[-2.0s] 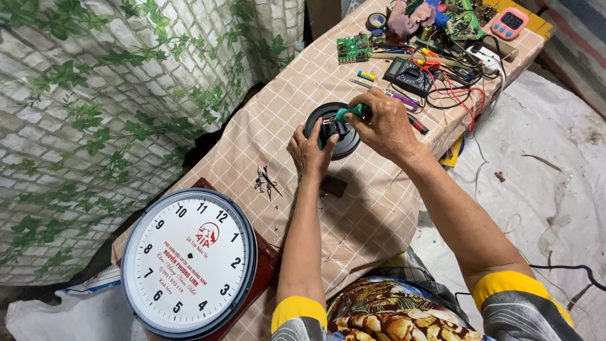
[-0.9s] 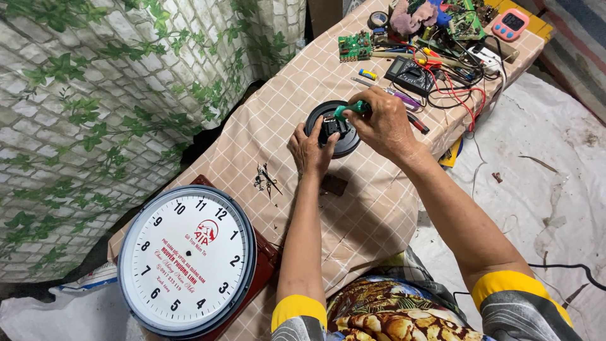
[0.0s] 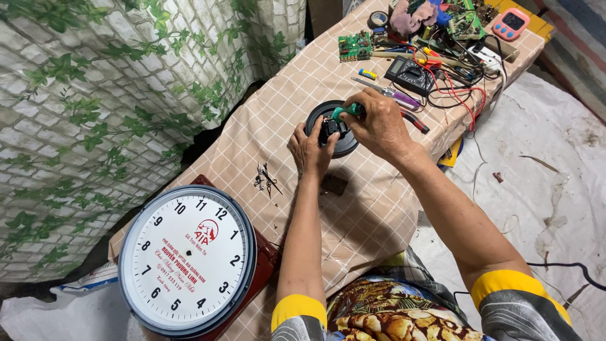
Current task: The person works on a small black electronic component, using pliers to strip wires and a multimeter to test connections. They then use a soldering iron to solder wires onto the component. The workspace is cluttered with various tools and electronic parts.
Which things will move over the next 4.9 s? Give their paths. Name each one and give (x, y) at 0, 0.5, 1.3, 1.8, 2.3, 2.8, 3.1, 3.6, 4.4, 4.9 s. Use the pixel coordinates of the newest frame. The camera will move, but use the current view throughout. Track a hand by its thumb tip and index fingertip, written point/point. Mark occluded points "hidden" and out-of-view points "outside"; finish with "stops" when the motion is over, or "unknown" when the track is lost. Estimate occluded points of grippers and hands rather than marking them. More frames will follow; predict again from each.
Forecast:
green-handled screwdriver: (343, 112) (348, 111) (349, 109) (347, 110) (346, 114) (345, 114) (345, 113) (344, 114) (348, 113) (356, 111)
right hand: (344, 116)/(345, 106) (351, 114)/(351, 105) (353, 113)/(353, 103) (351, 113)/(351, 104) (347, 117)/(347, 108) (347, 117)/(348, 108) (349, 116)/(349, 107) (347, 118)/(347, 109) (352, 118)/(351, 108) (361, 114)/(361, 104)

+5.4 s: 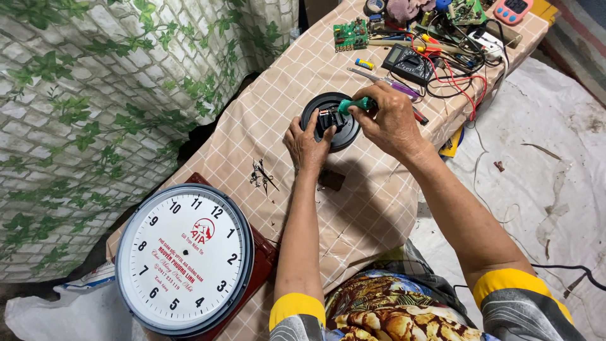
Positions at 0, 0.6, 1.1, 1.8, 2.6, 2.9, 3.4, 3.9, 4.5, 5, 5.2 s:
green-handled screwdriver: (349, 106) (342, 107) (346, 109) (347, 109) (341, 115) (340, 115) (345, 112) (341, 112) (337, 114) (349, 112) (354, 110)
right hand: (355, 108)/(353, 100) (345, 111)/(344, 102) (351, 113)/(349, 103) (352, 114)/(350, 105) (346, 118)/(344, 108) (345, 117)/(343, 108) (350, 115)/(349, 106) (346, 116)/(344, 106) (342, 122)/(338, 111) (351, 115)/(352, 103) (357, 114)/(358, 104)

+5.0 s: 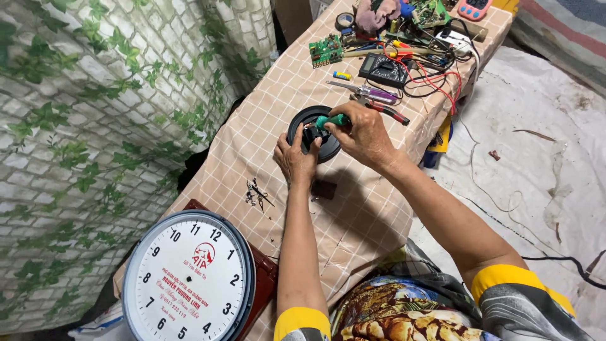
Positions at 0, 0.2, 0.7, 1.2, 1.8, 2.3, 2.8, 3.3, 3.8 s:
green-handled screwdriver: (327, 122) (331, 120) (331, 124) (325, 124) (324, 128) (318, 131) (327, 126) (320, 133) (329, 139)
right hand: (329, 125)/(328, 114) (334, 124)/(333, 114) (334, 129)/(332, 118) (330, 129)/(326, 118) (329, 133)/(325, 122) (322, 140)/(318, 131) (332, 129)/(329, 119) (325, 142)/(321, 132) (333, 147)/(329, 138)

